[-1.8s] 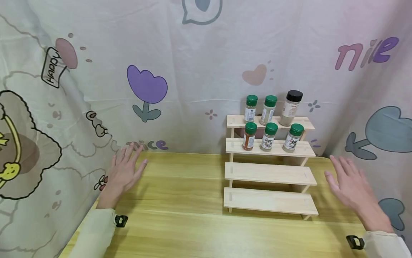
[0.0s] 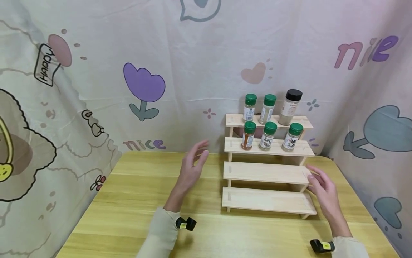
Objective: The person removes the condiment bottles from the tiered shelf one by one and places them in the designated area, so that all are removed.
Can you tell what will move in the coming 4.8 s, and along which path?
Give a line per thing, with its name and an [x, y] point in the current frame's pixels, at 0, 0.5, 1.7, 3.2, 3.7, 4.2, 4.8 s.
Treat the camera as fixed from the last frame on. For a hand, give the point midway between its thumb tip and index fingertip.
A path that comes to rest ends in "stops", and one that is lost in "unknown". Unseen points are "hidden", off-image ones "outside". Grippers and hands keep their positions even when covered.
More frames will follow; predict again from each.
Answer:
green-capped bottle of red spice: [248, 135] [248, 135] [248, 136] [214, 153] [208, 158] [204, 160] [205, 164]
left hand: [204, 147] [221, 137] [248, 125] [211, 145] [204, 153] [200, 156] [200, 159]

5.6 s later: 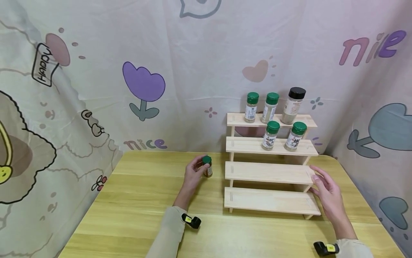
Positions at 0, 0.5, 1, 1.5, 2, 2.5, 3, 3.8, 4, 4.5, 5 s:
green-capped spice bottle with black lettering: [270, 135] [270, 135] [270, 135] [270, 135] [270, 135] [270, 135] [271, 136] [269, 137] [268, 138] [258, 143] [244, 146]
left hand: [203, 161] [199, 155] [205, 149] [224, 142] [248, 136] [265, 129] [272, 127] [272, 129] [269, 130] [259, 133] [243, 138]

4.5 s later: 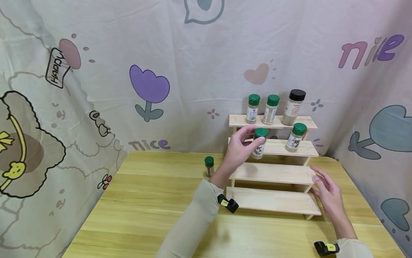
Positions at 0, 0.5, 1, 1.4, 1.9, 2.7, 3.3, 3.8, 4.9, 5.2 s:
green-capped spice bottle with black lettering: [259, 143] [245, 146] [228, 150] [213, 151] [198, 155] [192, 160] [194, 165] stops
left hand: [260, 133] [244, 137] [226, 141] [209, 144] [193, 148] [186, 154] [188, 159] [188, 160] [192, 151] [204, 149]

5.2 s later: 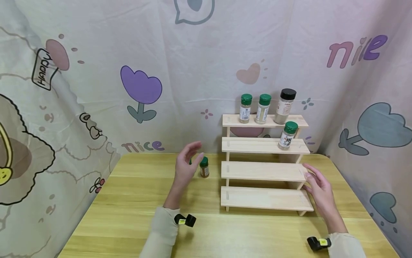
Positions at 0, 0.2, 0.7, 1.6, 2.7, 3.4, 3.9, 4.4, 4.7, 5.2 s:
green-capped spice bottle with black lettering: [287, 135] [287, 135] [287, 135] [287, 135] [288, 136] [286, 136] [283, 142] [275, 150] [264, 154] [246, 164]
left hand: [198, 149] [207, 148] [230, 145] [265, 136] [286, 128] [289, 127] [285, 132] [276, 141] [264, 146] [245, 157]

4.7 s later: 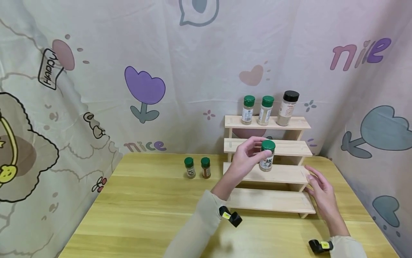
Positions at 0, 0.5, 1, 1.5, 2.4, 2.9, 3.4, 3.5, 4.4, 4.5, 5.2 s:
green-capped spice bottle with black lettering: [267, 156] [248, 165] [229, 168] [211, 165] [176, 157] [173, 161] [173, 165] stops
left hand: [267, 147] [247, 158] [226, 161] [207, 159] [168, 151] [165, 157] [165, 160] [165, 161] [165, 161] [162, 157] [170, 152]

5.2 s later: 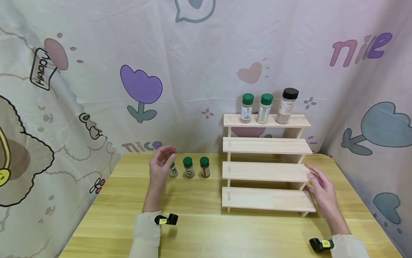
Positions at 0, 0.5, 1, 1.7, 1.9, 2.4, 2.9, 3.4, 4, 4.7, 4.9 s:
green-capped bottle with blue-white label: [247, 108] [247, 108] [247, 108] [247, 108] [247, 108] [247, 108] [247, 108] [246, 109] [240, 114] [231, 135] [227, 141]
left hand: [168, 152] [186, 147] [208, 137] [229, 118] [233, 112] [236, 101] [245, 96] [247, 97] [240, 102] [231, 125] [227, 131]

